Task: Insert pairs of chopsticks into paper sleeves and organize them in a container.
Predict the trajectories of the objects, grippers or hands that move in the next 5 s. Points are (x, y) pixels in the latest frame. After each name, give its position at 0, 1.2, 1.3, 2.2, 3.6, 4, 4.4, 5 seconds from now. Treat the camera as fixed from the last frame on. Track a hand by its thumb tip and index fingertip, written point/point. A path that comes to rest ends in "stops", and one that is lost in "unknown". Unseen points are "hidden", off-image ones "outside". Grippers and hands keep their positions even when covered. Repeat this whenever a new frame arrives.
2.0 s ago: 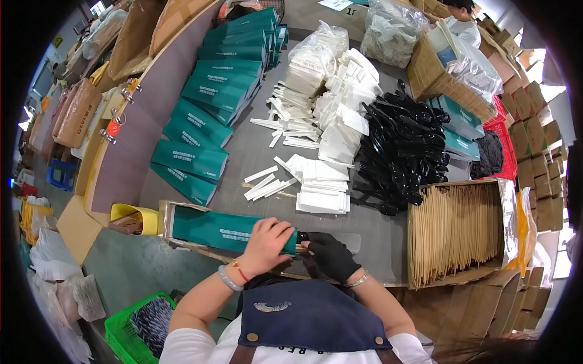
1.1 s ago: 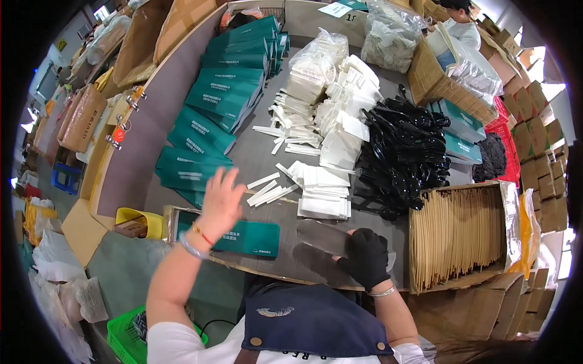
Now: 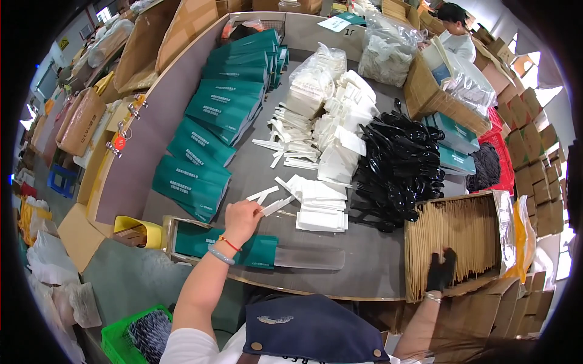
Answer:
curved metal guide scoop: (302, 258) (302, 258) (302, 258) (302, 258) (302, 258) (316, 260) (337, 254) (302, 258)
teal paper sleeve: (226, 248) (226, 248) (226, 248) (226, 248) (248, 251) (248, 250) (192, 182) (192, 177)
pair of wooden chopsticks: hidden (399, 202) (388, 180) (401, 200) (308, 265) hidden hidden hidden
black plastic spoon: hidden hidden hidden (396, 228) (304, 257) hidden hidden hidden
folded white napkin: hidden (326, 238) (314, 250) (309, 261) hidden hidden hidden hidden
white wrapped toothpick: (278, 206) (318, 247) (322, 251) (312, 264) hidden hidden hidden hidden
left hand: (261, 214)/(258, 212) (314, 238)/(312, 234) (306, 250)/(303, 247) (296, 264)/(295, 262) (291, 274)/(299, 247) (288, 270)/(307, 257) (238, 216)/(243, 197) (275, 253)/(253, 219)
right hand: (436, 253)/(443, 249) (390, 224)/(395, 224) (387, 207)/(399, 202) (394, 235)/(407, 227) (327, 268)/(327, 262) (312, 274)/(317, 252) (336, 271)/(348, 247) (289, 273)/(294, 246)

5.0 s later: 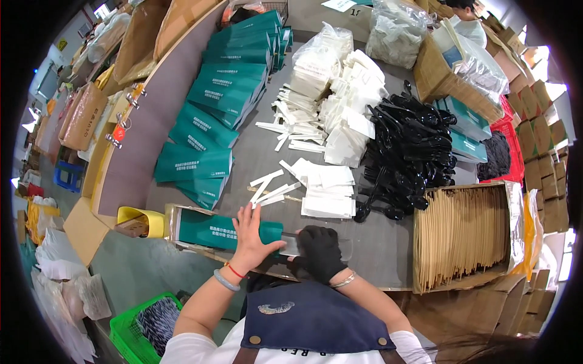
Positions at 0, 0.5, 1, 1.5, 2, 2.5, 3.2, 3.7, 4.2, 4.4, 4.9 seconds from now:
curved metal guide scoop: (305, 246) (317, 245) (317, 245) (317, 245) (317, 245) (317, 245) (317, 245) (328, 246) (335, 244) (330, 246) (318, 246)
teal paper sleeve: (230, 232) (230, 233) (230, 233) (230, 233) (230, 233) (230, 233) (250, 236) (250, 236) (189, 177) stops
pair of wooden chopsticks: hidden hidden hidden (381, 176) (335, 218) (363, 226) (315, 249) hidden hidden hidden hidden
black plastic spoon: hidden hidden hidden hidden (354, 231) (325, 241) (309, 239) hidden hidden hidden hidden
folded white napkin: hidden hidden (329, 174) (333, 174) (312, 244) (308, 242) hidden hidden hidden hidden hidden
left hand: (279, 240)/(256, 205) (270, 195)/(269, 194) (318, 183)/(316, 173) (320, 186)/(319, 182) (297, 245)/(299, 237) (293, 263)/(301, 244) (297, 259)/(306, 232) (292, 254)/(309, 242) (278, 240)/(262, 210) (281, 243)/(259, 212) (255, 206)/(253, 200)
right hand: (293, 261)/(298, 233) (457, 248)/(464, 248) (453, 248)/(455, 249) (383, 205)/(386, 206) (350, 228)/(355, 224) (357, 235)/(357, 230) (330, 252)/(331, 247) (325, 258)/(334, 235) (335, 260)/(346, 237) (331, 261)/(342, 237) (360, 239)/(370, 226)

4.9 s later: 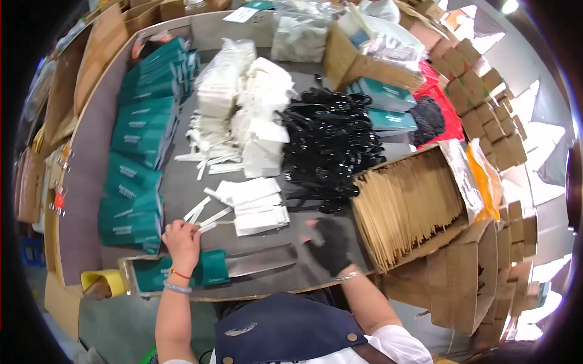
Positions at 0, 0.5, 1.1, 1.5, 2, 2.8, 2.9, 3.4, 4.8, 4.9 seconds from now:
curved metal guide scoop: (257, 262) (257, 262) (257, 262) (257, 262) (257, 262) (257, 262) (257, 262) (257, 262) (278, 254) (276, 255)
pair of wooden chopsticks: hidden hidden (345, 206) (286, 205) (309, 201) (290, 221) (267, 236) (265, 252) hidden hidden
black plastic spoon: hidden hidden hidden hidden hidden hidden (290, 243) (272, 252) hidden hidden
folded white napkin: hidden hidden (270, 215) (267, 219) (270, 219) (268, 258) (264, 260) (252, 263) hidden hidden
white wrapped toothpick: (196, 209) (230, 240) hidden hidden hidden hidden hidden hidden hidden hidden
left hand: (199, 236)/(195, 231) (225, 244)/(220, 243) (251, 226)/(249, 213) (250, 232)/(247, 216) (253, 230)/(250, 216) (258, 262)/(251, 252) (252, 266)/(248, 254) (239, 284)/(238, 262) (213, 255)/(195, 229) (232, 265)/(205, 238)
right hand: (306, 241)/(312, 226) (405, 219)/(410, 216) (350, 225)/(348, 224) (309, 218)/(312, 211) (330, 220)/(332, 214) (307, 231)/(310, 227) (290, 241)/(292, 237) (293, 256)/(286, 246) (289, 266)/(295, 242) (288, 268)/(293, 243)

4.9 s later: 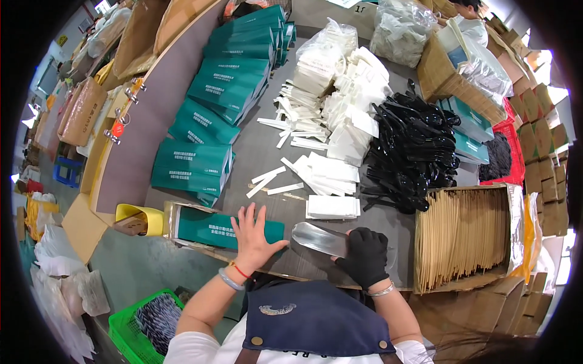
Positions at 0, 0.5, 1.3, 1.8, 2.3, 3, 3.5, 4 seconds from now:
curved metal guide scoop: (335, 243) (299, 240) (324, 243) stops
teal paper sleeve: (230, 230) (232, 228) (230, 230) (230, 230) (230, 230) (230, 230) (231, 231) (253, 235)
pair of wooden chopsticks: hidden hidden hidden (386, 155) (372, 202) (367, 205) (317, 244) (316, 248)
black plastic spoon: hidden hidden hidden hidden hidden (383, 213) (316, 237) (314, 238)
folded white napkin: hidden hidden (333, 205) (331, 231) (311, 241) (312, 243) (307, 243) hidden
white wrapped toothpick: (285, 188) (285, 188) (319, 204) (315, 222) (311, 240) hidden hidden hidden
left hand: (281, 240)/(264, 207) (284, 235)/(267, 203) (313, 209)/(312, 197) (314, 234)/(307, 228) (298, 241)/(298, 239) (294, 262)/(302, 249) (278, 258)/(280, 233) (296, 257)/(304, 229)
right hand: (336, 259)/(349, 236) (297, 254)/(305, 230) (456, 251)/(460, 251) (395, 183)/(407, 179) (383, 227)/(388, 227) (372, 226)/(379, 222) (345, 252)/(341, 238) (325, 252)/(326, 248)

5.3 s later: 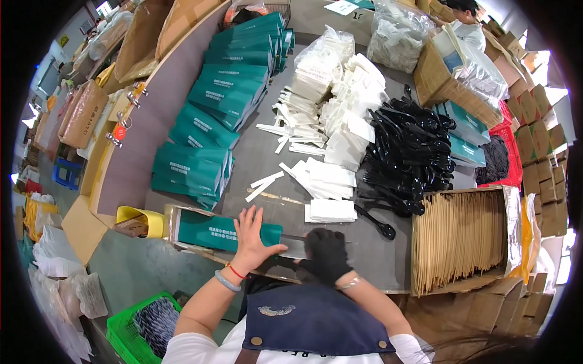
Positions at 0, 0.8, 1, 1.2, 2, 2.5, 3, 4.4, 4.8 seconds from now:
curved metal guide scoop: (302, 248) (314, 245) (314, 245) (314, 245) (314, 245) (314, 245) (314, 245) (327, 250) (300, 248)
teal paper sleeve: (230, 232) (228, 238) (228, 238) (228, 238) (228, 238) (228, 238) (235, 236) (185, 186) (185, 186)
pair of wooden chopsticks: hidden hidden hidden hidden (360, 199) (353, 213) (305, 250) hidden hidden
black plastic spoon: hidden hidden hidden hidden (374, 223) (320, 242) (305, 240) hidden hidden
folded white napkin: hidden (329, 207) (333, 206) (327, 205) (314, 244) (303, 245) (294, 243) hidden hidden
left hand: (283, 247)/(260, 209) (309, 209)/(308, 200) (312, 210)/(313, 198) (309, 207)/(309, 198) (300, 244)/(298, 234) (286, 262)/(293, 242) (283, 260)/(287, 233) (280, 246)/(259, 212) (276, 205)/(268, 180)
right hand: (301, 263)/(309, 239) (447, 246)/(452, 245) (447, 248)/(450, 247) (452, 248)/(452, 248) (371, 223)/(377, 220) (344, 237)/(344, 228) (330, 254)/(320, 244) (328, 266)/(337, 241) (315, 247)/(325, 226)

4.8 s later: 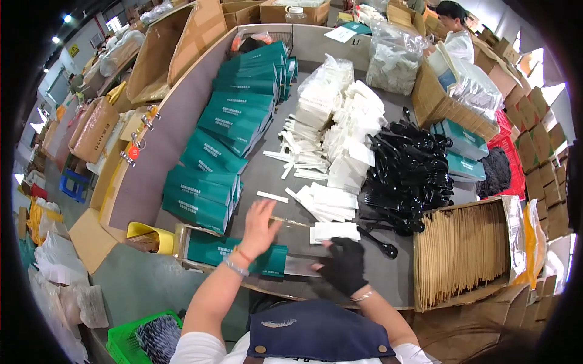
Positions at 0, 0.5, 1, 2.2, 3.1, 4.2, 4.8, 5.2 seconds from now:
curved metal guide scoop: (304, 266) (317, 266) (317, 266) (317, 266) (317, 266) (346, 259) (313, 270) (309, 266)
teal paper sleeve: (236, 254) (236, 254) (236, 254) (236, 254) (237, 253) (221, 191) (198, 181) (198, 181)
teal paper sleeve: hidden hidden hidden hidden hidden (242, 256) (236, 253) (229, 253)
pair of wooden chopsticks: hidden hidden (480, 233) (299, 256) (327, 271) hidden hidden hidden
black plastic spoon: (380, 244) (380, 244) (380, 244) hidden (331, 262) hidden hidden hidden
folded white napkin: hidden hidden (333, 230) (311, 269) (310, 266) hidden hidden hidden
folded white napkin: hidden hidden hidden (309, 246) (309, 246) (309, 246) (309, 246) (323, 243)
folded white napkin: hidden hidden hidden (292, 223) (292, 223) (292, 223) (292, 223) (310, 220)
white wrapped toothpick: (272, 197) (300, 214) (322, 229) (309, 266) (308, 265) hidden hidden hidden
left hand: (282, 227)/(274, 203) (290, 218)/(287, 217) (318, 235)/(316, 227) (284, 263)/(284, 253) (283, 280)/(284, 251) (261, 235)/(267, 224) (288, 266)/(266, 233) (309, 249)/(306, 232)
right hand: (319, 267)/(328, 246) (452, 269)/(458, 268) (465, 264)/(465, 262) (330, 268)/(335, 263) (356, 276)/(349, 265) (341, 276)/(355, 253) (310, 283)/(317, 260) (333, 248)/(337, 234)

